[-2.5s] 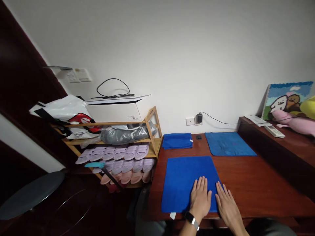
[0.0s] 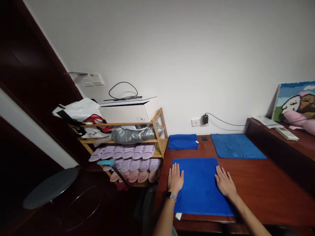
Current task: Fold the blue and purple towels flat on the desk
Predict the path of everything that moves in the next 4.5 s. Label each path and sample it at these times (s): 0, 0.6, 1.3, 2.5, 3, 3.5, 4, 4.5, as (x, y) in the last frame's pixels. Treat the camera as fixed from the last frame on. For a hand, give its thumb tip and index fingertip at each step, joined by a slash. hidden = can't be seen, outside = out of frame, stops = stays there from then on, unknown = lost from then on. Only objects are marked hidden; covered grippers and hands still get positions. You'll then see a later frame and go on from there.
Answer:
blue towel with white tag: (199, 185) (199, 185) (199, 185) (214, 192) (245, 179) (242, 130) (236, 143) (237, 146)
left hand: (183, 171)/(180, 163) (182, 171)/(179, 162) (174, 165)/(173, 158) (173, 193)/(178, 196) (207, 141)/(206, 142) (220, 132)/(221, 132) (220, 155)/(223, 155) (189, 168)/(193, 164)
right hand: (216, 176)/(216, 168) (211, 165)/(212, 159) (212, 164)/(213, 158) (277, 219)/(263, 203) (278, 144)/(273, 142) (273, 127)/(269, 126) (265, 159)/(260, 158) (216, 153)/(213, 152)

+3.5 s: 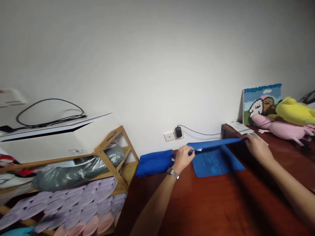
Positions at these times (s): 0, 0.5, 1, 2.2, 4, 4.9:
blue towel with white tag: (217, 145) (215, 157) (216, 160) stops
blue towel with white tag: (155, 163) (155, 163) (155, 163) (160, 219) outside (202, 225)
left hand: (192, 152)/(195, 152) (199, 177)/(202, 176) (159, 209)/(164, 201) outside (82, 204)/(91, 197) outside
right hand: (246, 138)/(242, 137) (246, 173)/(241, 171) (193, 177)/(191, 174) outside (298, 205)/(301, 204) outside

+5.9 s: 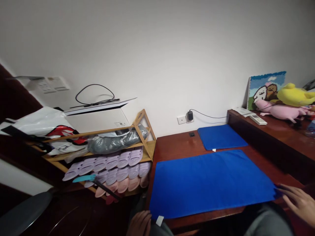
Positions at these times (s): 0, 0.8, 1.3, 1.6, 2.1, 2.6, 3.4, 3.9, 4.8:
left hand: (146, 221)/(153, 214) (166, 167)/(164, 160) (164, 165)/(162, 159) (163, 166)/(161, 160) (163, 165)/(161, 159) (163, 165)/(161, 159) (171, 168)/(169, 161) (164, 168)/(163, 161) (164, 192)/(160, 181)
right hand: (281, 193)/(276, 190) (209, 159)/(210, 152) (232, 154)/(235, 149) (231, 153)/(236, 149) (202, 161)/(202, 154) (239, 155)/(241, 149) (203, 162)/(203, 155) (233, 154)/(235, 149) (264, 187)/(255, 177)

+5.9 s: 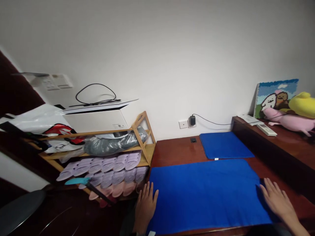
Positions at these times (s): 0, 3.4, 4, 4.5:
blue towel with white tag: (207, 194) (168, 202) (167, 209) (164, 207)
left hand: (157, 191)/(156, 181) outside/(138, 230) (130, 227)/(134, 226) (116, 175)/(118, 169)

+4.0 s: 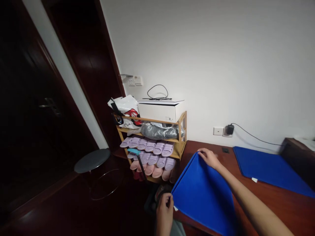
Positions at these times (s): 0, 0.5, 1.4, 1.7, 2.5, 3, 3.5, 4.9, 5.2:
blue towel with white tag: (204, 195) (236, 182) (226, 187) (221, 190) (224, 200) (225, 199) (222, 197) stops
left hand: (172, 195)/(172, 197) (186, 148)/(183, 145) (204, 147)/(204, 147) (213, 185)/(213, 177) (214, 188)/(215, 179) (209, 199)/(205, 188) (209, 185)/(209, 174) (206, 171)/(205, 162) (240, 185)/(234, 175)
right hand: (199, 152)/(197, 152) (278, 159)/(271, 155) (246, 159)/(243, 156) (225, 190)/(229, 183) (232, 199)/(237, 191) (235, 191)/(231, 180) (236, 181)/(237, 173) stops

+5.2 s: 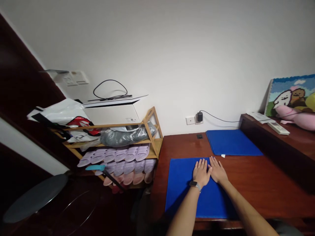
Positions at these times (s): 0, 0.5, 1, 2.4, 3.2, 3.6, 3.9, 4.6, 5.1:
left hand: (211, 168)/(207, 160) (180, 168)/(176, 160) (206, 178)/(204, 167) (212, 185)/(210, 173) (178, 185)/(175, 174) (191, 176)/(189, 165) (207, 168)/(203, 160) (176, 165)/(174, 157) (204, 165)/(202, 157)
right hand: (209, 166)/(209, 158) (209, 165)/(211, 158) (213, 179)/(213, 170) (216, 183)/(216, 172) (210, 165)/(212, 158) stops

